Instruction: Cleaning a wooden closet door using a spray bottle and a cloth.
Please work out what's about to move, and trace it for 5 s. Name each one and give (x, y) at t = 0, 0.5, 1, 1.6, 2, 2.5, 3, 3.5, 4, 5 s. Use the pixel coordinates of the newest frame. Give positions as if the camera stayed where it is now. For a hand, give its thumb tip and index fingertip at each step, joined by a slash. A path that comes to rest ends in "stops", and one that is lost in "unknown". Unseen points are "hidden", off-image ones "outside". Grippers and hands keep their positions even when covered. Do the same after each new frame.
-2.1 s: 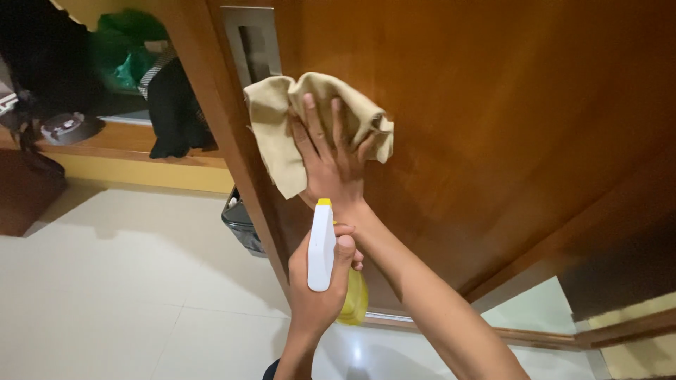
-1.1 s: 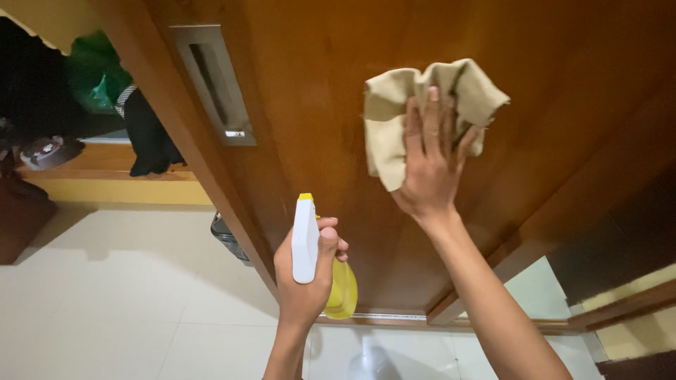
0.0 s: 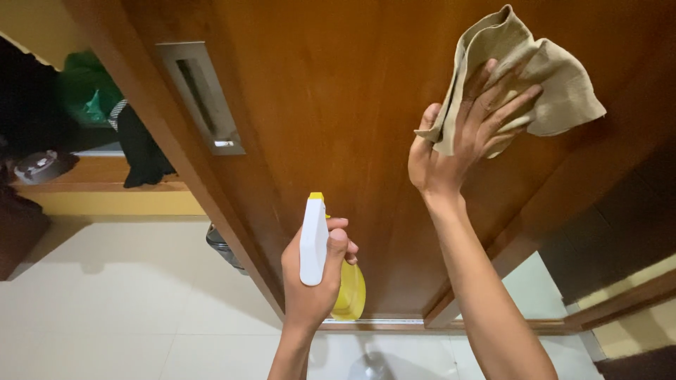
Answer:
beige cleaning cloth: (512, 82) (396, 64) (239, 92) (283, 84) (422, 53) (579, 46) (605, 38) (406, 19) (237, 37) (363, 27)
yellow spray bottle with white head: (322, 258) (293, 260) (268, 265) (259, 270) (292, 258) (330, 252) (332, 252) (292, 257) (253, 267) (274, 258)
left hand: (342, 233)/(347, 228) (312, 236)/(318, 228) (286, 240)/(294, 229) (275, 243)/(283, 234) (311, 233)/(318, 226) (351, 228)/(354, 221) (355, 230)/(360, 223) (313, 233)/(319, 224) (269, 242)/(279, 232) (291, 234)/(299, 224)
right hand: (428, 116)/(470, 64) (327, 117)/(361, 56) (220, 133)/(211, 82) (266, 125)/(267, 73) (375, 95)/(390, 46) (485, 90)/(563, 37) (507, 53)/(567, 11) (327, 49)/outside (193, 77)/(190, 2) (321, 74)/(339, 3)

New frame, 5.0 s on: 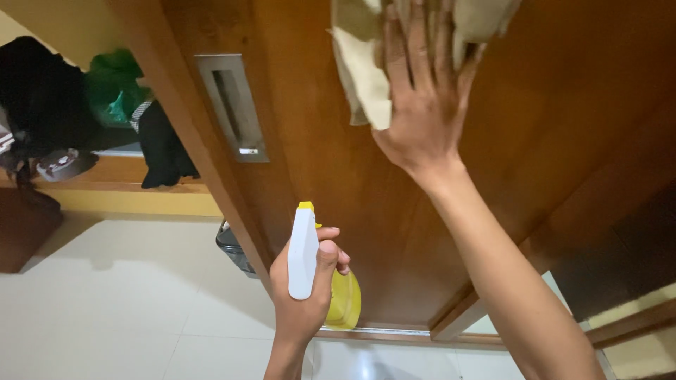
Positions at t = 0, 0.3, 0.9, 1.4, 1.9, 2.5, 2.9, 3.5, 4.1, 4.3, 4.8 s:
beige cleaning cloth: (412, 42) (547, 39) outside (666, 47) (605, 59) (565, 86) (547, 86) (306, 89) (392, 110) (469, 112) (630, 123)
yellow spray bottle with white head: (313, 267) (341, 263) (376, 259) (394, 254) (390, 256) (381, 262) (377, 265) (321, 274) (340, 271) (363, 271) (392, 265)
left hand: (332, 244)/(337, 234) (363, 241)/(366, 235) (401, 239)/(402, 231) (420, 235)/(420, 228) (414, 236)/(415, 231) (405, 242)/(406, 236) (400, 246)/(401, 240) (341, 251)/(346, 241) (363, 248)/(366, 241) (386, 249)/(388, 242) (416, 243)/(417, 237)
right hand: (363, 86)/(391, 18) (480, 68)/(530, 17) (581, 74)/outside (544, 65)/(615, 13) (482, 102)/(568, 40) (467, 145)/(528, 77) (441, 123)/(505, 80) (272, 141)/(280, 85) (364, 148)/(380, 102) (421, 145)/(450, 102) (538, 151)/(606, 115)

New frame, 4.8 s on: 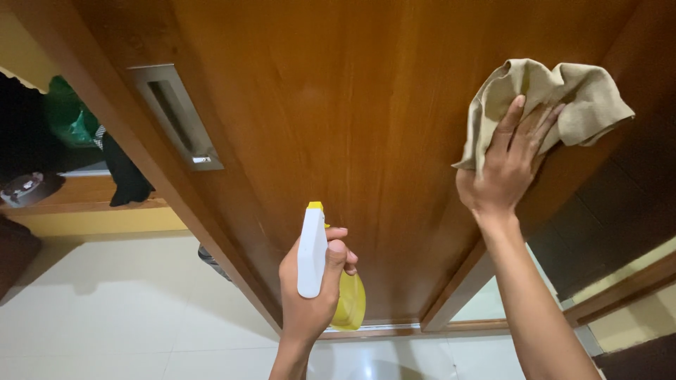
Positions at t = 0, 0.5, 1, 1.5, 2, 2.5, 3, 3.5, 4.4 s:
beige cleaning cloth: (541, 108) (435, 106) (340, 103) (238, 119) (221, 126) (316, 122) (425, 118) (537, 125) (312, 101)
yellow spray bottle with white head: (320, 267) (312, 267) (272, 274) (253, 282) (243, 289) (268, 282) (280, 278) (291, 271) (265, 281)
left hand: (341, 243)/(346, 236) (333, 245)/(339, 237) (292, 251)/(301, 241) (272, 259)/(283, 247) (261, 263)/(272, 253) (286, 257)/(297, 247) (300, 250)/(308, 241) (312, 246)/(321, 238) (283, 254)/(294, 246)
right hand: (469, 141)/(517, 102) (362, 141)/(402, 104) (300, 148)/(278, 104) (237, 167)/(193, 129) (221, 165)/(188, 128) (293, 164)/(290, 123) (378, 154)/(374, 123) (460, 146)/(480, 108) (270, 151)/(263, 110)

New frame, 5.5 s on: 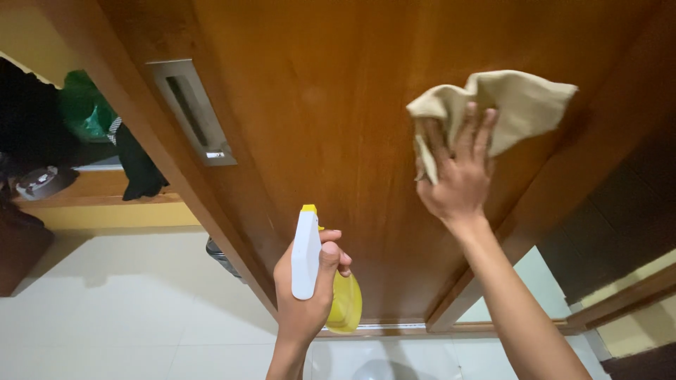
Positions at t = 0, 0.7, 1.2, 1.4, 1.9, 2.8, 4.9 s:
beige cleaning cloth: (488, 114) (527, 144) (345, 144) (274, 150) (323, 161) (550, 148) (398, 180)
yellow spray bottle with white head: (315, 270) (322, 269) (276, 285) (258, 294) (258, 295) (306, 276) (273, 296)
left hand: (334, 246)/(341, 239) (341, 245)/(347, 238) (293, 261)/(301, 252) (274, 268)/(283, 257) (273, 270)/(283, 261) (323, 251)/(330, 244) (288, 271)/(296, 261)
right hand: (423, 154)/(425, 119) (449, 155)/(491, 131) (304, 176)/(305, 147) (261, 190)/(247, 157) (313, 193)/(295, 168) (480, 175)/(494, 143) (376, 214)/(377, 183)

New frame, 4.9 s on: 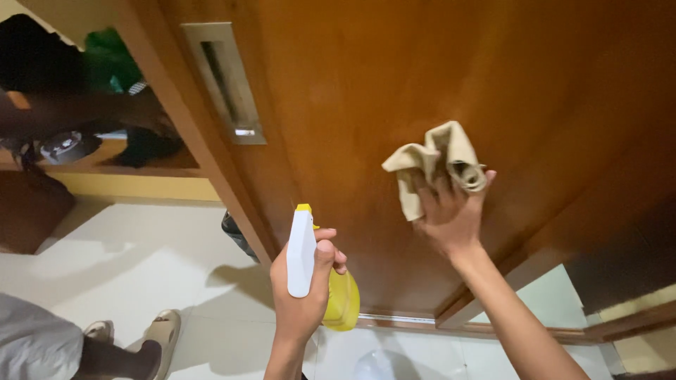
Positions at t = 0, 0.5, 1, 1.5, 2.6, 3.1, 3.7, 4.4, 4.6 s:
beige cleaning cloth: (436, 166) (592, 171) (525, 167) (344, 156) (473, 169) (587, 179) (571, 205) (293, 187) (295, 191)
yellow spray bottle with white head: (311, 268) (358, 256) (360, 260) (311, 272) (346, 265) (382, 264) (376, 266) (298, 281) (289, 283)
left hand: (329, 245)/(334, 236) (380, 234)/(383, 230) (382, 239)/(383, 233) (329, 248)/(334, 238) (366, 241)/(370, 235) (404, 241)/(405, 236) (397, 245)/(400, 241) (315, 257)/(322, 248) (305, 257)/(313, 250)
right hand: (409, 199)/(414, 168) (512, 190)/(546, 158) (441, 178)/(478, 151) (325, 198)/(311, 158) (443, 201)/(445, 170) (514, 194)/(541, 162) (506, 211)/(535, 188) (324, 200)/(309, 186) (299, 232)/(297, 204)

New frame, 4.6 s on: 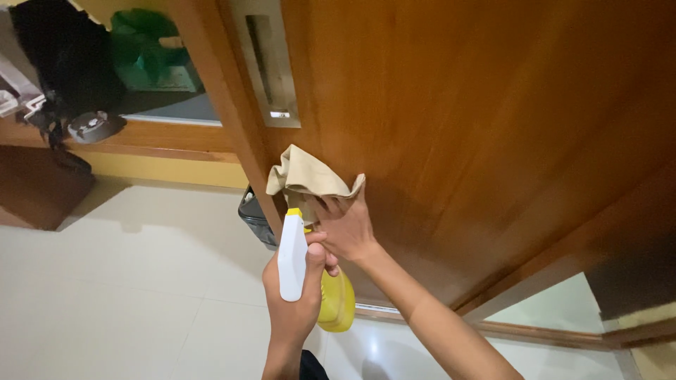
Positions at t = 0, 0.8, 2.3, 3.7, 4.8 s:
beige cleaning cloth: (309, 179) (532, 209) (317, 188) (603, 195) (319, 153)
yellow spray bottle with white head: (303, 271) (385, 256) (327, 265) (358, 263) (302, 275)
left hand: (320, 247)/(328, 240) (408, 234)/(409, 230) (343, 241)/(349, 236) (377, 241)/(381, 238) (316, 249)/(323, 245)
right hand: (312, 221)/(311, 192) (495, 232)/(508, 202) (320, 219)/(315, 193) (519, 183)/(577, 166) (317, 189)/(311, 166)

